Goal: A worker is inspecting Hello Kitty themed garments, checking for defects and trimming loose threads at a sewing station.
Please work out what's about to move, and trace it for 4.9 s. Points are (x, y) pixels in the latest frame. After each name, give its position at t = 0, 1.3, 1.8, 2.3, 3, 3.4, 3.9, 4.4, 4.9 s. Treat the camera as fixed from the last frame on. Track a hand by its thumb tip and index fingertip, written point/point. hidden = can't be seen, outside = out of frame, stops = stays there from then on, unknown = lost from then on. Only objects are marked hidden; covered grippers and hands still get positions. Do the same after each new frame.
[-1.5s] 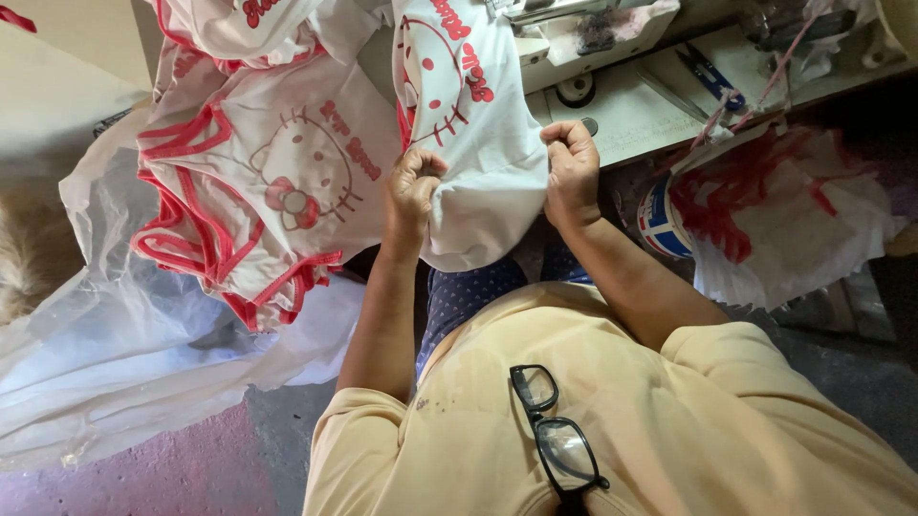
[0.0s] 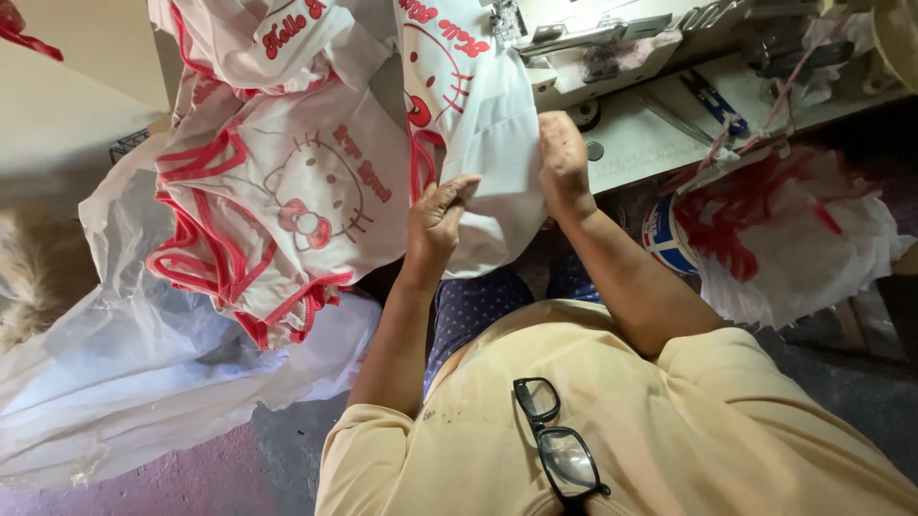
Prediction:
white Hello Kitty top with red trim: (470, 129) (472, 120) (459, 84) (441, 54) (400, 71) (362, 59) stops
white Hello Kitty top with red trim: (294, 189) (294, 189) (294, 189) (294, 189) (294, 189) (294, 189) (269, 205) (464, 339) (474, 204)
left hand: (463, 205)/(481, 178) (441, 195)/(460, 163) (397, 100)/(411, 62) (523, 113)/(531, 85) (370, 63)/(380, 51) (403, 183)/(402, 172) (373, 232)/(363, 204) (347, 329)/(326, 324) (494, 86)/(504, 56)
right hand: (543, 124)/(533, 131) (532, 118)/(531, 131) (529, 108)/(536, 125) (526, 96)/(535, 124) (672, 108)/(671, 110) (579, 143)/(574, 145) (394, 183)/(401, 183) (621, 191)/(614, 186) (525, 89)/(531, 76)

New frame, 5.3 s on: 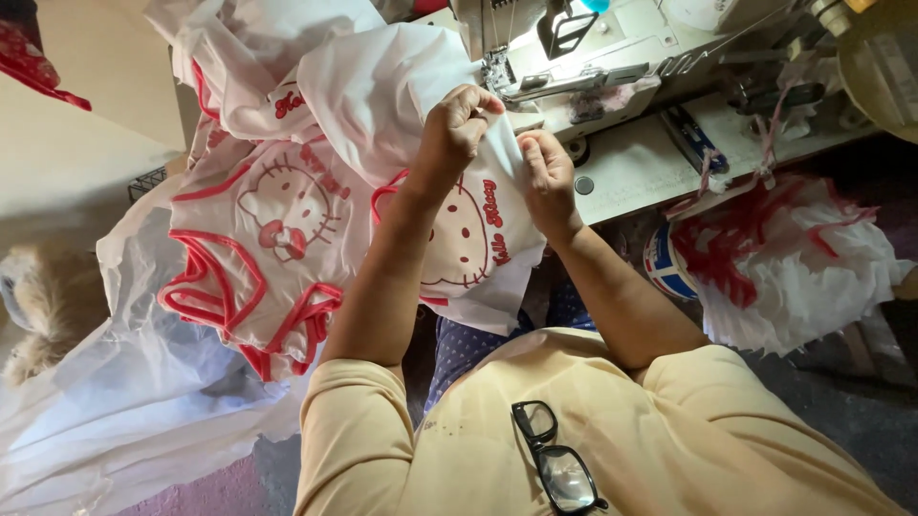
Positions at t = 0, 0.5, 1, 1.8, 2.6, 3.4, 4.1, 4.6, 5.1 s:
white Hello Kitty top with red trim: (470, 236) (448, 233) (464, 221) (477, 197) (484, 198) (470, 172) (469, 145) (460, 147) (438, 114)
left hand: (477, 126)/(500, 114) (517, 159)/(502, 114) (516, 144)/(496, 112) (470, 122)/(460, 99) (464, 249)/(471, 239) (450, 208)/(458, 198) (459, 202)/(455, 185) (453, 226)/(453, 204) (515, 170)/(508, 144)
right hand: (526, 142)/(514, 154) (519, 159)/(511, 181) (524, 140)/(518, 157) (519, 149)/(518, 163) (556, 189)/(557, 178) (524, 148)/(522, 162) (524, 145)/(522, 162) (522, 148)/(522, 163) (522, 144)/(530, 165)

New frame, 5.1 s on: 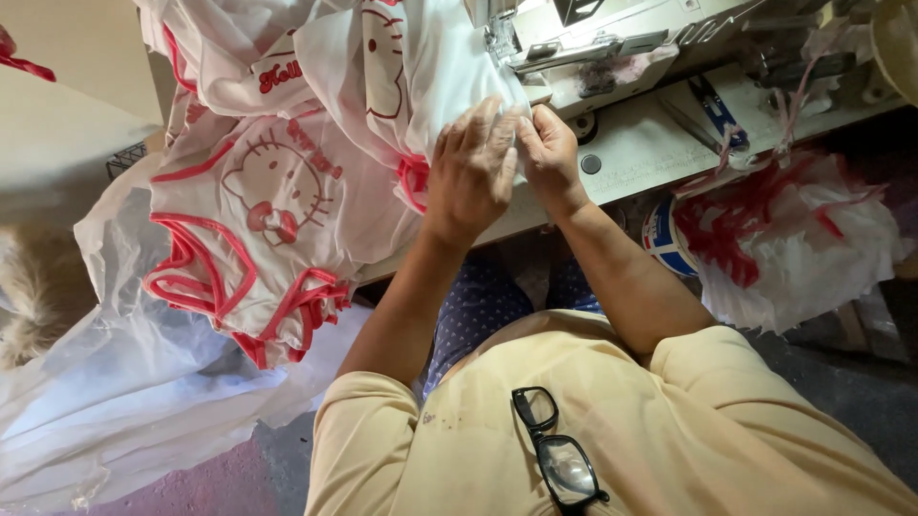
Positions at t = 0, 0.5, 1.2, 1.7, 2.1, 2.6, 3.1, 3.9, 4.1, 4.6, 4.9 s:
white Hello Kitty top with red trim: (427, 86) (395, 75) (346, 63) (321, 47) (300, 35) stops
white Hello Kitty top with red trim: (265, 204) (265, 204) (265, 204) (265, 204) (187, 272) outside (448, 251) (486, 237) (486, 233) (455, 220) (462, 213)
left hand: (512, 148)/(504, 119) (491, 106)/(498, 82) (338, 97)/(342, 71) (386, 200)/(375, 197) (346, 213)/(337, 187) (314, 389)/(316, 386) (482, 99)/(484, 67) (483, 87)/(501, 90) (487, 89)/(495, 101) (529, 125)/(500, 72) (529, 117)/(495, 69)
right hand: (520, 118)/(528, 142) (518, 119)/(533, 150) (681, 132)/(684, 140) (543, 170)/(540, 174) (352, 162)/(362, 171) (592, 232)/(591, 245) (502, 119)/(512, 91) (516, 127)/(513, 147) (512, 142)/(515, 156) (527, 131)/(516, 147) (527, 126)/(515, 142)

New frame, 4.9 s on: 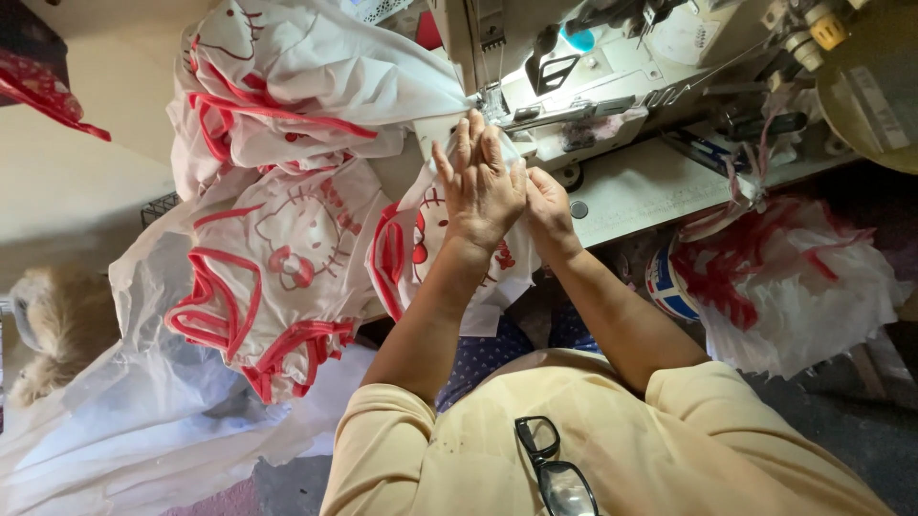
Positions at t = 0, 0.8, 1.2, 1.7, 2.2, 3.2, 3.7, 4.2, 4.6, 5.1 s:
white Hello Kitty top with red trim: (452, 241) (475, 225) (473, 217) (464, 202) (462, 182) (464, 165) (442, 130) (423, 123) (359, 153) (405, 116)
left hand: (521, 164)/(491, 123) (431, 274)/(433, 258) (431, 252)/(436, 237) (402, 186)/(406, 170) (470, 277)/(477, 269) (424, 187)/(437, 161) (468, 157)/(453, 127) (497, 164)/(505, 137) (364, 170)/(367, 137) (389, 246)/(396, 238)
right hand: (519, 171)/(510, 185) (536, 201)/(530, 192) (524, 195)/(519, 207) (522, 183)/(518, 197) (516, 178)/(515, 192) (518, 168)/(518, 183) (515, 169)/(518, 187) (521, 169)/(531, 191) (521, 196)/(520, 210) (434, 244)/(410, 220)

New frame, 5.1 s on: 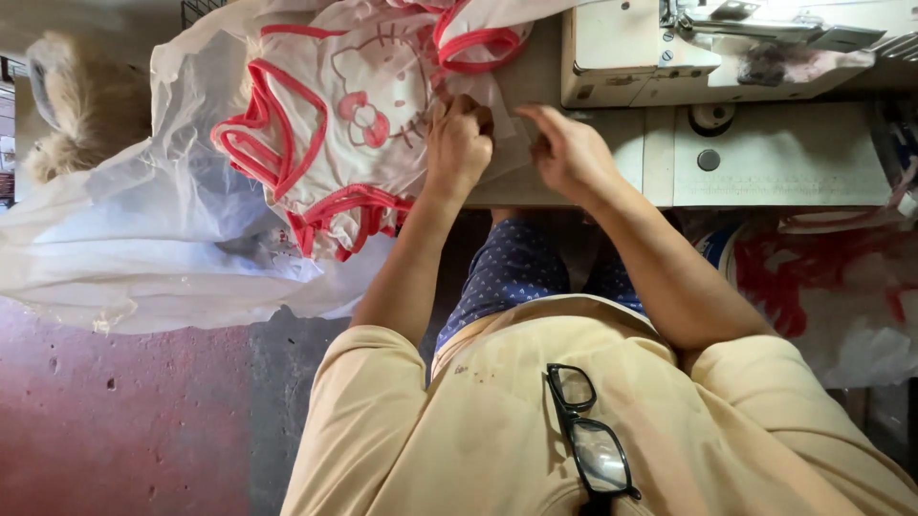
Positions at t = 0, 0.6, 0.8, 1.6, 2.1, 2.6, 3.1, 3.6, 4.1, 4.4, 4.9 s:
white Hello Kitty top with red trim: (359, 115) (466, 174) (579, 325) (559, 174) (558, 183) (556, 171) (583, 145) (571, 157) (569, 137) (568, 117) (570, 90)
left hand: (480, 135)/(490, 128) (350, 251)/(349, 260) (401, 334)/(398, 334) (654, 52)/(677, 43) (649, 67)/(665, 52) (689, 78)/(682, 9) (592, 146)/(599, 114) (524, 196)/(530, 178) (530, 163)/(538, 149) (534, 81)/(543, 75) (561, 203)/(559, 191)
right hand: (537, 149)/(522, 111) (685, 181)/(672, 155) (837, 278)/(799, 290) (680, 84)/(684, 76) (665, 98)/(656, 121) (689, 83)/(674, 103) (683, 97)/(674, 96) (687, 134)/(688, 120) (659, 127)/(649, 136) (664, 115)/(651, 127) (665, 120)/(665, 118)

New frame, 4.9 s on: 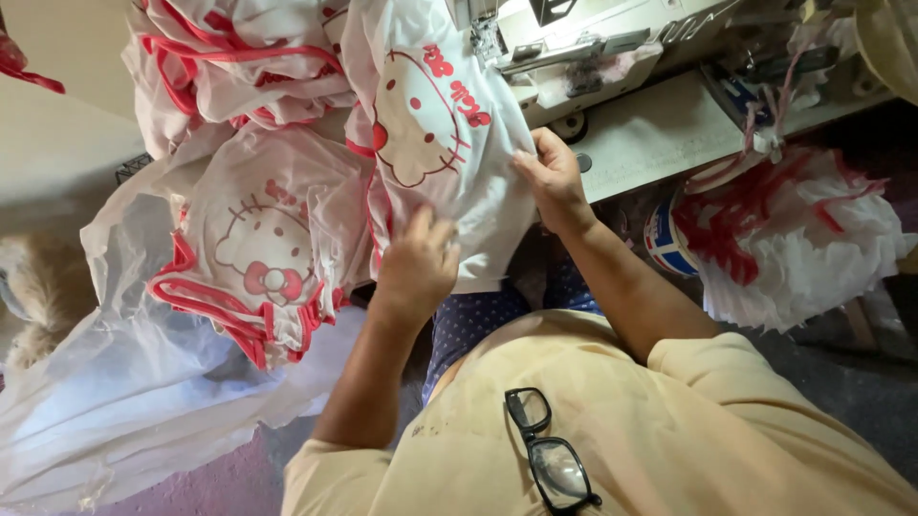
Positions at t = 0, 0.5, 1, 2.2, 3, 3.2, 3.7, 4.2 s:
white Hello Kitty top with red trim: (445, 143) (461, 165) (453, 154) (457, 156) (448, 119) (436, 94) (416, 82) (418, 85)
left hand: (458, 246)/(454, 236) (451, 244)/(462, 234) (446, 234)/(455, 224) (446, 252)/(466, 219) (411, 171)/(433, 127) (383, 131)/(407, 90) (516, 140)/(515, 105) (392, 91)/(397, 70)
right hand: (516, 148)/(515, 146) (542, 169)/(552, 149) (527, 172)/(522, 184) (533, 159)/(520, 171) (515, 118)/(511, 132) (511, 120)/(511, 136) (511, 113)/(517, 140) (527, 132)/(527, 151)

